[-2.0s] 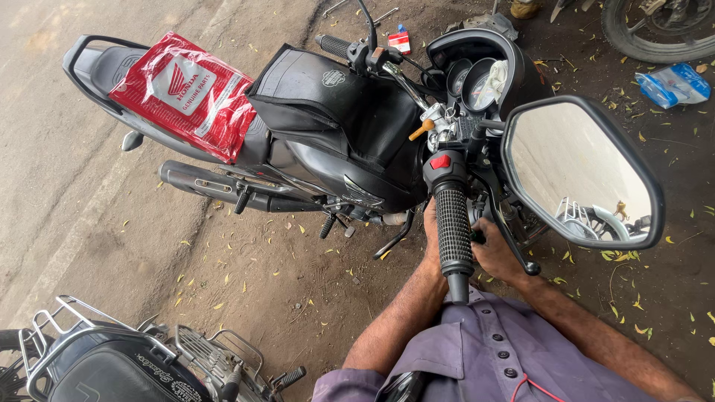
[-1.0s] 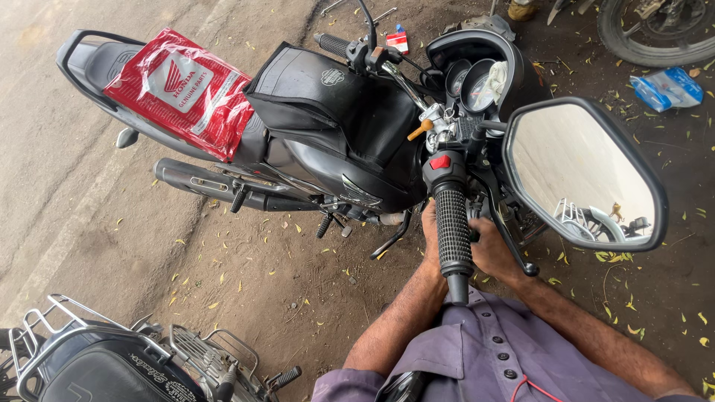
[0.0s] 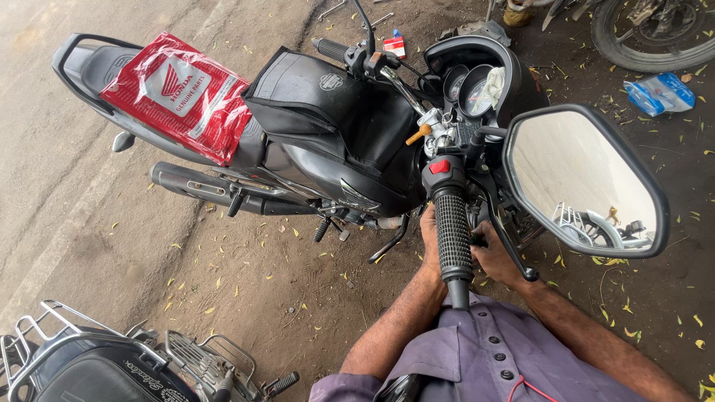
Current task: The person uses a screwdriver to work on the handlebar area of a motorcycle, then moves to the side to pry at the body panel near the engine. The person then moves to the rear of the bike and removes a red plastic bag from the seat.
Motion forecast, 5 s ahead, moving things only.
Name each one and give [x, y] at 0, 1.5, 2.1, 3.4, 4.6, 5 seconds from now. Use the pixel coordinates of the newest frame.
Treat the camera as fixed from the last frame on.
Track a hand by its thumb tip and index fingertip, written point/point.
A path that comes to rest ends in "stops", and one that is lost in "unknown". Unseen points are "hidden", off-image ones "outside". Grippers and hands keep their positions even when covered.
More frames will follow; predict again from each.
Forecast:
yellow-shaft screwdriver with green handle: [477, 238] hidden hidden [501, 242] [511, 231] [503, 270]
left hand: [457, 205]/[459, 204] [470, 202]/[468, 194] [468, 195]/[472, 190] [447, 210]/[453, 207] [430, 214]/[445, 210] [425, 209]/[446, 201]
right hand: [469, 243]/[469, 236] [469, 256]/[467, 248] [480, 250]/[483, 245] [491, 267]/[509, 263] [507, 260]/[514, 257] [501, 273]/[492, 262]

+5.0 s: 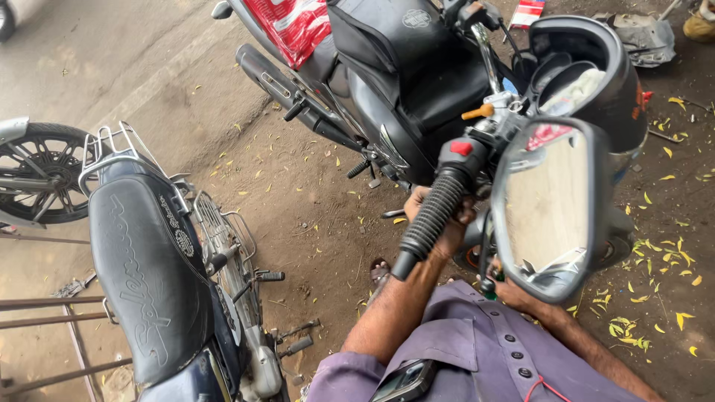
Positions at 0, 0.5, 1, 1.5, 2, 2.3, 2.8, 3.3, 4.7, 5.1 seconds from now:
yellow-shaft screwdriver with green handle: [488, 279] [453, 256] [456, 227] [462, 219] [456, 210] [450, 208] [447, 207] [445, 208] [456, 208] [459, 229]
left hand: [433, 185]/[456, 186] [450, 165]/[459, 163] [447, 171]/[457, 165] [453, 162]/[463, 162] [451, 166]/[462, 164] [446, 172]/[460, 162] [444, 172]/[459, 158] [443, 169]/[457, 161] [446, 158]/[457, 166] [460, 144]/[454, 167]
right hand: [484, 281]/[483, 268] [443, 270]/[450, 262] [432, 233]/[436, 229] [439, 229]/[445, 224] [435, 217]/[439, 211] [429, 212]/[441, 210] [427, 211]/[434, 208] [426, 212]/[433, 203] [440, 211]/[447, 210] [446, 225]/[458, 227]

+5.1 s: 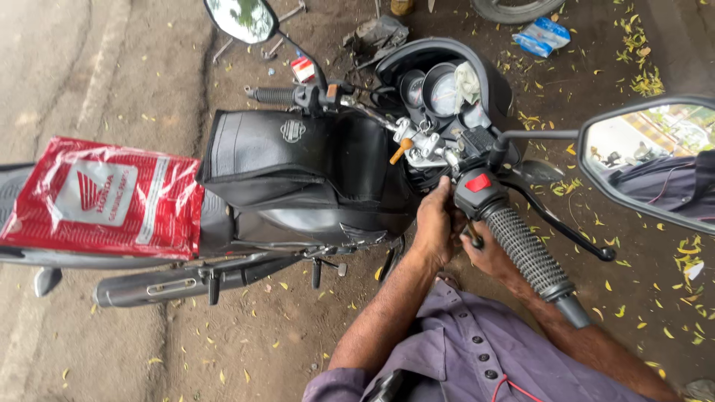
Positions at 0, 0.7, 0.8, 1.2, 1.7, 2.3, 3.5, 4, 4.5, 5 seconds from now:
yellow-shaft screwdriver with green handle: [471, 233] [593, 210] [575, 205] [508, 192] [505, 172] [489, 188] [565, 277] [542, 295] [660, 317] [483, 246]
left hand: [441, 179]/[458, 198] [444, 188]/[454, 195] [447, 191]/[455, 195] [450, 189]/[458, 192] [451, 189]/[459, 191] [447, 184]/[472, 200] [468, 199]/[483, 205] [460, 206]/[480, 208] [463, 194]/[467, 205] [435, 199]/[469, 198]
right hand: [461, 241]/[468, 233] [602, 199]/[598, 191] [583, 196]/[582, 188] [496, 189]/[481, 163] [499, 192]/[478, 164] [480, 202]/[470, 164] [520, 285]/[514, 221] [507, 287]/[508, 232] [618, 272]/[622, 259] [487, 222]/[470, 231]

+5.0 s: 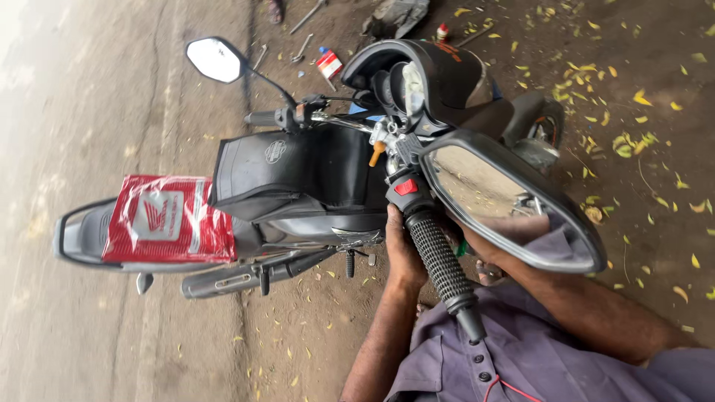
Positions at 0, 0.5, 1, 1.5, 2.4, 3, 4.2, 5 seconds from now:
yellow-shaft screwdriver with green handle: [459, 246] [464, 244] [469, 247] hidden hidden hidden [485, 268] [369, 250]
left hand: [386, 210]/[427, 203] [393, 215]/[422, 198] [396, 216]/[428, 202] [391, 221]/[425, 206] [406, 198]/[423, 205] [416, 201]/[429, 198] [404, 247]/[406, 230] [375, 275]/[374, 254]
right hand: [461, 221]/[448, 230] [454, 215]/[449, 221] [452, 214]/[448, 219] [456, 222]/[450, 219] [459, 205]/[442, 207] [478, 229]/[472, 212] [477, 280]/[478, 272] [367, 267]/[367, 258]

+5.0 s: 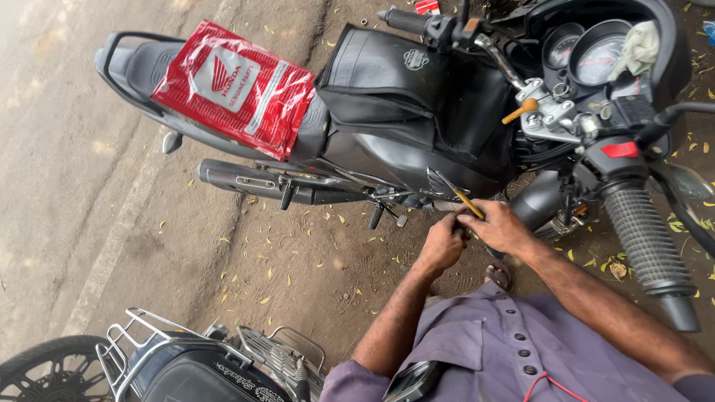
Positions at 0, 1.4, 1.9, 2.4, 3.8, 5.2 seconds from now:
yellow-shaft screwdriver with green handle: [468, 203] [456, 147] [478, 122] [463, 136] [472, 185] outside
left hand: [460, 230]/[465, 210] [383, 265]/[374, 256] [388, 265]/[379, 256] [388, 279]/[381, 271] [418, 281]/[412, 273] [677, 271]/[655, 272]
right hand: [460, 218]/[460, 210] [454, 149]/[456, 139] [453, 129]/[455, 125] [442, 145]/[451, 124] [459, 201]/[459, 194] outside

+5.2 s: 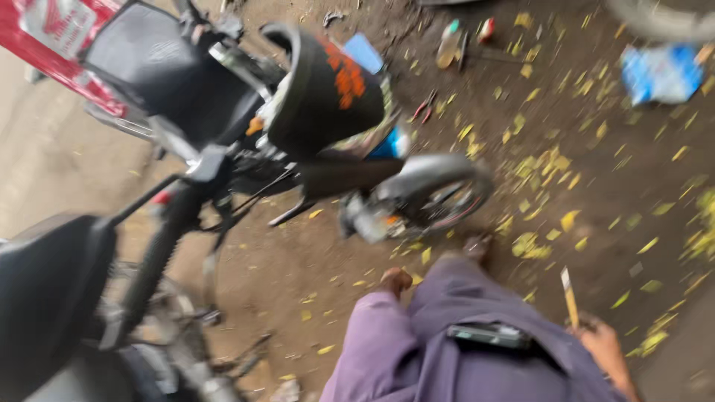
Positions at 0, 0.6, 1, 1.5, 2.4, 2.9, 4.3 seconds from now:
yellow-shaft screwdriver with green handle: [572, 307] [710, 162] [619, 59] outside outside outside [247, 48]
small blue-topped box stool: [362, 54] [362, 54] [362, 54] [362, 54] [330, 33] [362, 75] hidden
left hand: [419, 278]/[412, 275] [515, 182]/[504, 188] [511, 145]/[502, 155] [420, 30]/[412, 39] outside [333, 69]/[331, 82] [357, 46]/[351, 56]
right hand: [567, 320]/[571, 303] [702, 161]/[695, 162] [686, 47]/[674, 51] outside outside outside [255, 38]/[248, 44]

